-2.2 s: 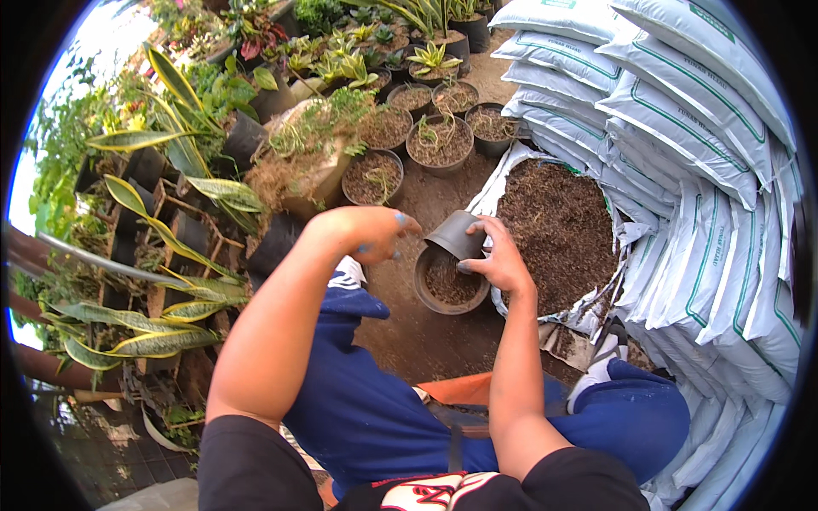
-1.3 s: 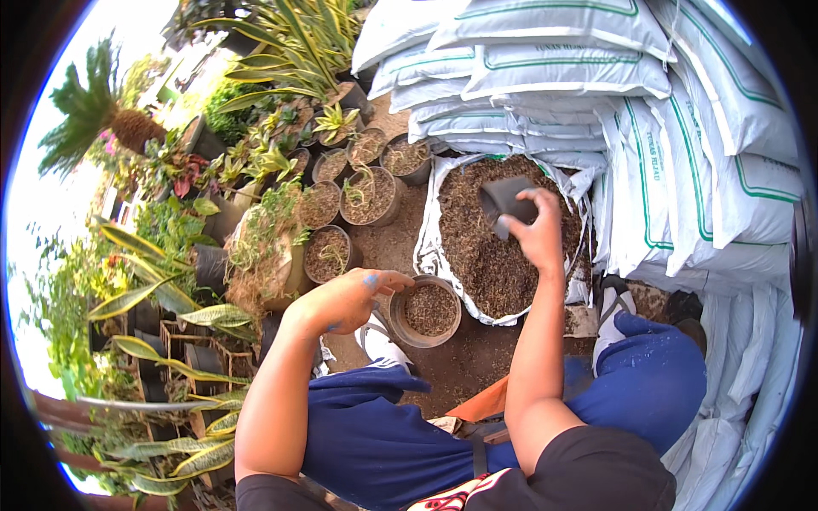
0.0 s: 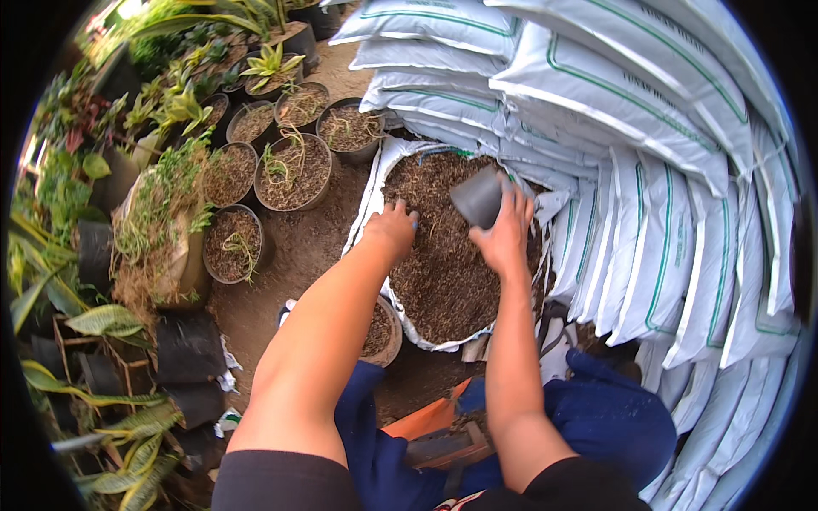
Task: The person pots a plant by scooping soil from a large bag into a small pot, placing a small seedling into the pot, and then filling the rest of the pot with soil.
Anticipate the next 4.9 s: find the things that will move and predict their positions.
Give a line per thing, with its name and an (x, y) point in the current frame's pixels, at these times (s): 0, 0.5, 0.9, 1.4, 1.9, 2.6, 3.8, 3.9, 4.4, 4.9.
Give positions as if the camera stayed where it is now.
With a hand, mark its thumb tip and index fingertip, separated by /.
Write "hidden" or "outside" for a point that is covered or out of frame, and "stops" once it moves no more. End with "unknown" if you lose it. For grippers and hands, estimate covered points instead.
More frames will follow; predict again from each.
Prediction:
small dark gray plastic pot: (479, 199) (451, 151) (450, 221) (525, 235) (506, 236) (503, 217) (454, 247) (415, 266) (387, 296) (355, 307)
left hand: (391, 253)/(409, 219) (391, 248)/(403, 221) (391, 244)/(402, 221) (442, 265)/(429, 204) (467, 216)/(444, 213) (408, 298)/(403, 241) (341, 257)/(319, 222) (335, 286)/(318, 246) (307, 330)/(312, 286) (301, 335)/(303, 289)
right hand: (478, 231)/(504, 177) (458, 183)/(477, 131) (465, 252)/(477, 192) (508, 247)/(548, 233) (485, 249)/(525, 230) (507, 228)/(500, 228) (467, 245)/(484, 226) (428, 268)/(444, 236) (393, 289)/(406, 251) (360, 309)/(370, 263)

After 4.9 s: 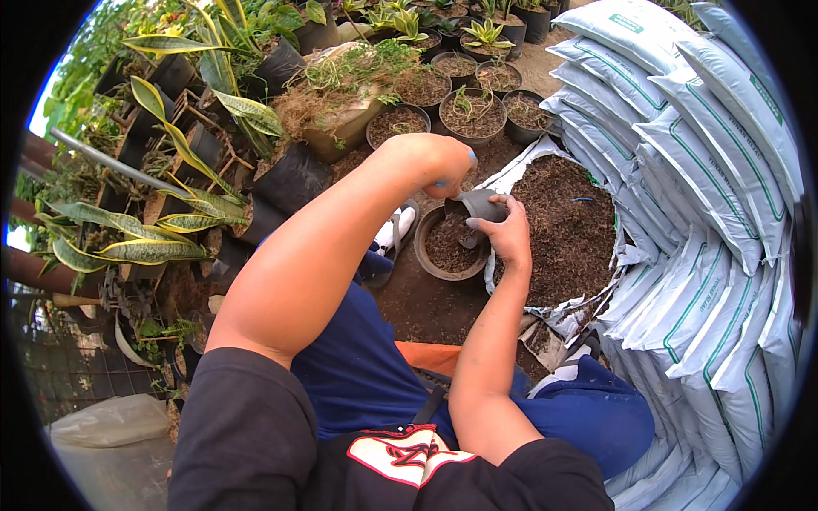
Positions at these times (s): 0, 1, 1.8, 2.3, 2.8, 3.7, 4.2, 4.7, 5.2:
small dark gray plastic pot: (478, 211) (480, 201) (557, 251) (557, 234) (562, 232) (570, 228) stops
green seedling with thin stems and roots: hidden hidden hidden hidden hidden (315, 84) (317, 81) (310, 81) (297, 95)
left hand: (440, 195)/(455, 174) (446, 200)/(473, 177) (487, 211)/(489, 196) (458, 186)/(462, 171) (384, 164)/(390, 146) (315, 104)/(317, 95) (314, 101)/(314, 91) (310, 74)/(299, 71) (271, 85)/(278, 81)
right hand: (473, 223)/(497, 199) (476, 232)/(487, 205) (559, 252)/(585, 264) (540, 225)/(551, 201) (443, 177)/(439, 154) (328, 94)/(331, 66) (327, 91)/(328, 60) (328, 100)/(307, 69) (339, 88)/(327, 73)

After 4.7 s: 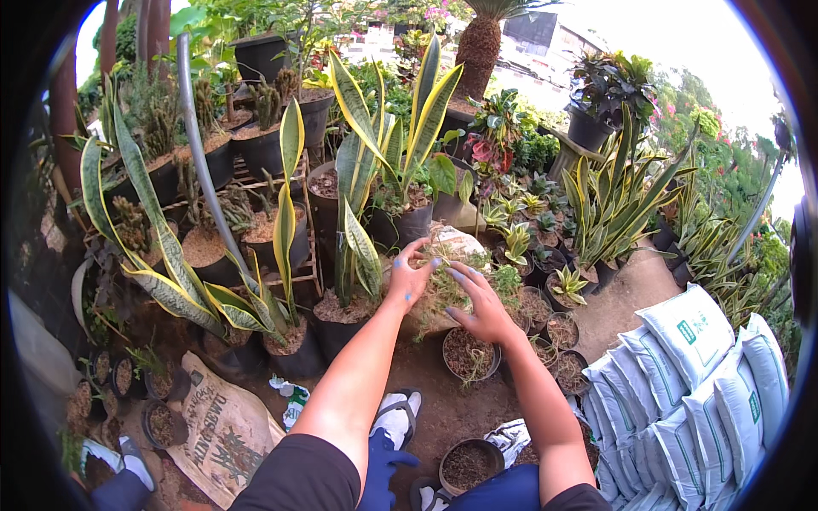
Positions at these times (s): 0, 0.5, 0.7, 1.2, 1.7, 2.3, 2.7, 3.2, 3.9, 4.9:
green seedling with thin stems and roots: (435, 266) (415, 271) (384, 259) (392, 263) (458, 303) (452, 330) (469, 357) (618, 440) (566, 441) (584, 442)
left hand: (439, 260)/(427, 243) (397, 238)/(405, 239) (375, 231)/(383, 235) (392, 229)/(403, 233) (459, 276)/(461, 275) (458, 333)/(461, 300) (467, 341)/(462, 333) (605, 437)/(605, 433) (558, 425)/(558, 420) (580, 429)/(591, 424)
right hand: (452, 311)/(452, 268) (462, 302)/(461, 279) (451, 308)/(454, 283) (399, 301)/(404, 265) (463, 268)/(453, 262) (444, 342)/(448, 335) (477, 355)/(481, 342) (619, 458)/(626, 442) (572, 448)/(570, 446) (587, 428)/(588, 418)

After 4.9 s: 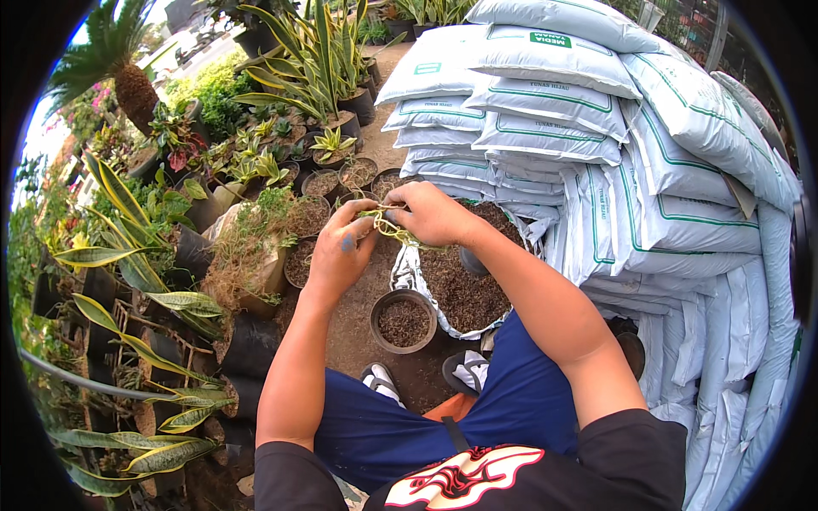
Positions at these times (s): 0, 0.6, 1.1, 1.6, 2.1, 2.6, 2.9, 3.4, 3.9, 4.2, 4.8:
green seedling with thin stems and roots: (394, 227) (406, 237) (399, 250) (395, 228) (392, 234) (396, 237) (397, 231) (393, 249) (388, 266) (420, 253) (425, 304)
left hand: (373, 226)/(376, 214) (370, 220)/(369, 214) (362, 221)/(369, 224) (374, 224)/(368, 218) (382, 227)/(376, 223) (364, 215)/(372, 218) (373, 226)/(371, 218) (370, 223)/(372, 220) (379, 260)/(374, 258) (406, 322)/(397, 309) (432, 346)/(410, 302)
right hand: (389, 217)/(387, 210) (390, 224)/(379, 219) (379, 240)/(379, 245) (377, 208)/(390, 224) (393, 229)/(392, 223) (375, 223)/(377, 228) (382, 210)/(395, 226) (384, 250)/(391, 243) (402, 265)/(398, 262) (428, 282)/(417, 278) (439, 293)/(441, 288)

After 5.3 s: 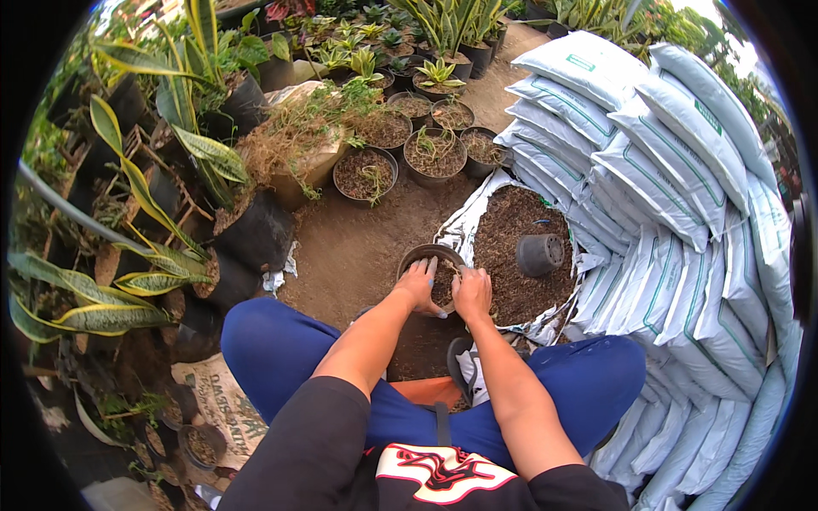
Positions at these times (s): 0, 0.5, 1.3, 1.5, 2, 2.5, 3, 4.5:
small dark gray plastic pot: (539, 254) (539, 254) (539, 254) (539, 254) (554, 249) (540, 254) (568, 310) (594, 250)
green seedling with thin stems and roots: (454, 270) (442, 279) (438, 298) (436, 295) (454, 280) stops
left hand: (443, 318)/(434, 257) (434, 321)/(433, 260) (425, 316)/(417, 279) (424, 317)/(418, 279) (438, 291)/(442, 259) (460, 275)/(465, 263) (507, 289)/(510, 255) (521, 261)/(519, 249)
right hand: (456, 278)/(461, 273) (440, 283)/(441, 276) (440, 298)/(438, 285) (440, 293)/(440, 279) (529, 237)/(540, 230) (538, 252)/(566, 246) (581, 314)/(587, 316) (567, 263)/(616, 245)

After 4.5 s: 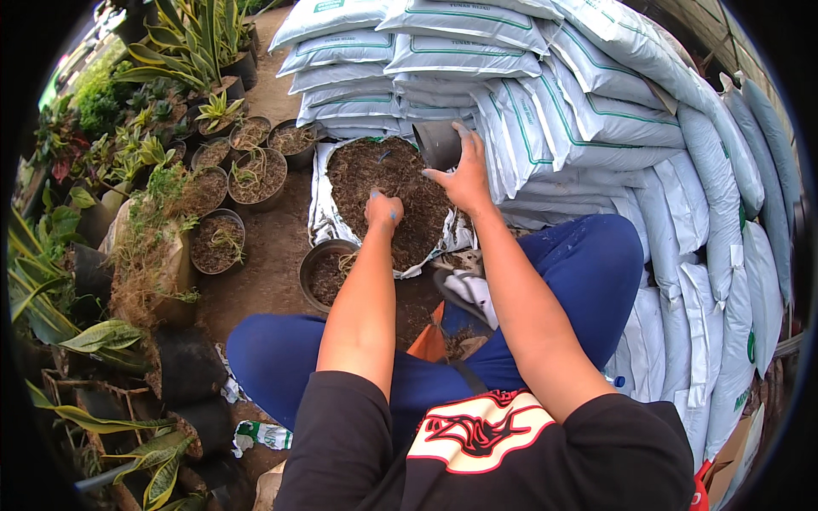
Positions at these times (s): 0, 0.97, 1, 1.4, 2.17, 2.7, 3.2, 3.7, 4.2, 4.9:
small dark gray plastic pot: (438, 144) (430, 210) (429, 209) (426, 195) (433, 137) (450, 178) (419, 201) (428, 190) (429, 147) (404, 120)
left hand: (392, 201)/(383, 194) (396, 205)/(377, 190) (395, 204)/(377, 190) (394, 188)/(398, 185) (382, 187)/(379, 184) (373, 200)/(354, 192) (390, 192)/(376, 184) (385, 187)/(371, 183) (385, 180)/(376, 177) (363, 185)/(347, 184)
right hand: (428, 172)/(457, 126) (409, 219)/(446, 204) (408, 216)/(445, 204) (410, 201)/(441, 187) (426, 171)/(451, 126) (441, 195)/(467, 165) (401, 211)/(435, 196) (414, 196)/(440, 183) (421, 169)/(444, 136) (413, 150)/(417, 106)

